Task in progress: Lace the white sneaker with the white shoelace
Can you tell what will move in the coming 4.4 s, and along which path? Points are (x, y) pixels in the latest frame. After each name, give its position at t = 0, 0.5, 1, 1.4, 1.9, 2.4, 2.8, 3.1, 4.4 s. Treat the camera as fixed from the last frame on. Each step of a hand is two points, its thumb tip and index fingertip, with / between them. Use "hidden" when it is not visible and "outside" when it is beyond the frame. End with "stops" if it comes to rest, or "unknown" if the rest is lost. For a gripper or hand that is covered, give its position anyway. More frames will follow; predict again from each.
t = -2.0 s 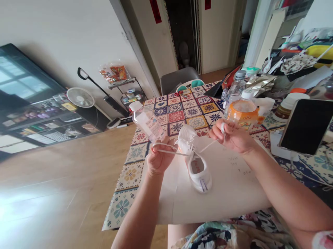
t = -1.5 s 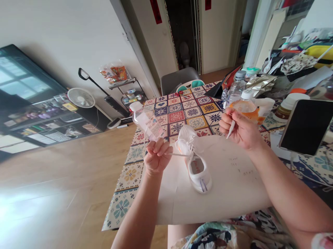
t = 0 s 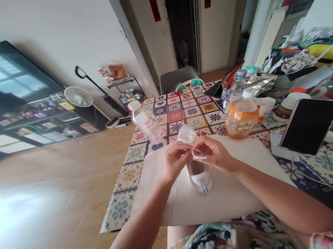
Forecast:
left hand: (195, 152)/(192, 149) (195, 153)/(192, 150) (194, 153)/(191, 153) (192, 151)/(188, 151) (189, 147)/(184, 147) (169, 139)/(164, 133) (180, 160)/(177, 163) (182, 162)/(182, 165) (187, 149)/(186, 152)
right hand: (193, 158)/(194, 153) (194, 152)/(195, 153) (197, 143)/(204, 136) (193, 152)/(194, 157) (197, 150)/(195, 151) (213, 125)/(219, 130) (212, 139)/(218, 141) (208, 143)/(213, 148) (200, 148)/(199, 150)

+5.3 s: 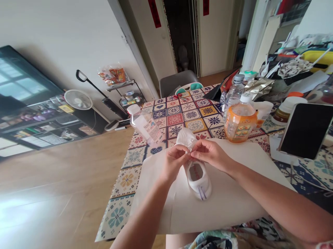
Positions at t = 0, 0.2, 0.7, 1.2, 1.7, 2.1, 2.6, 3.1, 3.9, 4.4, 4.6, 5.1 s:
white shoelace: (190, 153) (191, 153) (191, 154) (192, 155) (192, 157) (193, 159) (193, 161) (193, 159) (191, 150) (192, 154) (193, 157) (193, 153)
left hand: (193, 154)/(187, 153) (193, 155)/(188, 155) (193, 154)/(188, 155) (193, 154)/(191, 153) (190, 151)/(187, 154) (188, 148)/(185, 152) (194, 166)/(191, 161) (195, 166)/(193, 163) (164, 145)/(166, 152) (194, 158)/(193, 149) (194, 158)/(192, 158) (196, 159)/(193, 157)
right hand: (191, 156)/(193, 153) (191, 153)/(195, 155) (191, 156)/(191, 153) (191, 160)/(194, 159) (194, 164)/(198, 166) (196, 172)/(201, 175) (195, 166)/(200, 168) (199, 161)/(201, 162) (215, 133)/(216, 141) (197, 153)/(196, 156) (195, 161)/(193, 161) (195, 155)/(194, 156)

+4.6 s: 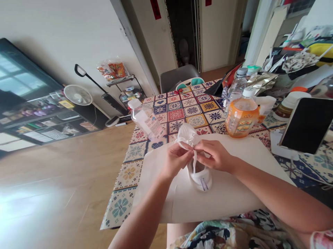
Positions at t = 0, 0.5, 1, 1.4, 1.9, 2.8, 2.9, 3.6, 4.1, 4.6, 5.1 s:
right hand: (195, 155)/(194, 155) (196, 149)/(195, 150) (196, 151)/(196, 150) (200, 146)/(201, 148) (223, 123)/(224, 131) (202, 155)/(208, 158) (203, 160)/(206, 158) (205, 152)/(204, 154) (191, 149)/(190, 147) (189, 151)/(191, 151) (189, 152)/(190, 153)

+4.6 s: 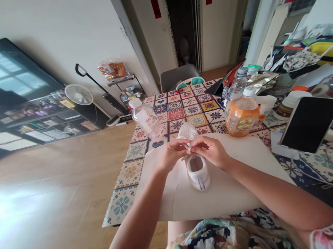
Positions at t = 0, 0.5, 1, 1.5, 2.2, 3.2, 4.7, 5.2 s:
white shoelace: (189, 147) (189, 149) (193, 148) (193, 147) (191, 149) (192, 150) (192, 154) (192, 149)
left hand: (192, 153)/(190, 143) (193, 152)/(190, 147) (196, 152)/(190, 151) (194, 149)/(192, 148) (193, 147)/(190, 151) (186, 143)/(186, 145) (193, 153)/(191, 156) (163, 140)/(165, 148)
right hand: (189, 150)/(192, 150) (189, 151)/(190, 152) (193, 144)/(197, 145) (191, 148)/(192, 150) (193, 150)/(192, 151) (197, 152)/(202, 157) (195, 154)/(198, 155) (218, 120)/(219, 128)

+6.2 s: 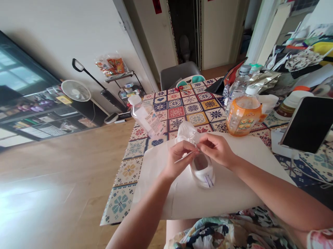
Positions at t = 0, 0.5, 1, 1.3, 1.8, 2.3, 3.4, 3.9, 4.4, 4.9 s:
white shoelace: (197, 148) (193, 148) (195, 140) (195, 148) (196, 150) (195, 150) (194, 146) stops
left hand: (199, 153)/(195, 153) (194, 147)/(190, 148) (171, 131)/(169, 137) (173, 134)/(167, 139) (182, 140)/(180, 148) (186, 157)/(186, 162) (194, 149)/(193, 150) (197, 147)/(193, 146) (195, 146)/(192, 145) (195, 146)/(191, 148)
right hand: (198, 145)/(200, 151) (196, 151)/(194, 149) (216, 126)/(216, 132) (222, 120)/(225, 126) (205, 140)/(213, 148) (205, 143)/(211, 154) (196, 145)/(194, 146) (194, 146)/(196, 146) (194, 146)/(195, 147) (194, 147)/(196, 149)

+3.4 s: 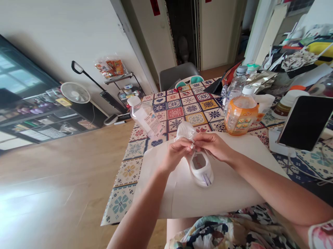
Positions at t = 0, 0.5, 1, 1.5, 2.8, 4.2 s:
left hand: (192, 149)/(192, 150) (196, 147)/(191, 146) (193, 146)/(191, 145) (193, 145)/(190, 148) (196, 157)/(191, 152) (185, 149)/(183, 157)
right hand: (194, 144)/(192, 145) (193, 146)/(195, 146) (192, 146)/(194, 146) (192, 147)/(194, 148) (201, 164)/(206, 166) (201, 146)/(204, 151)

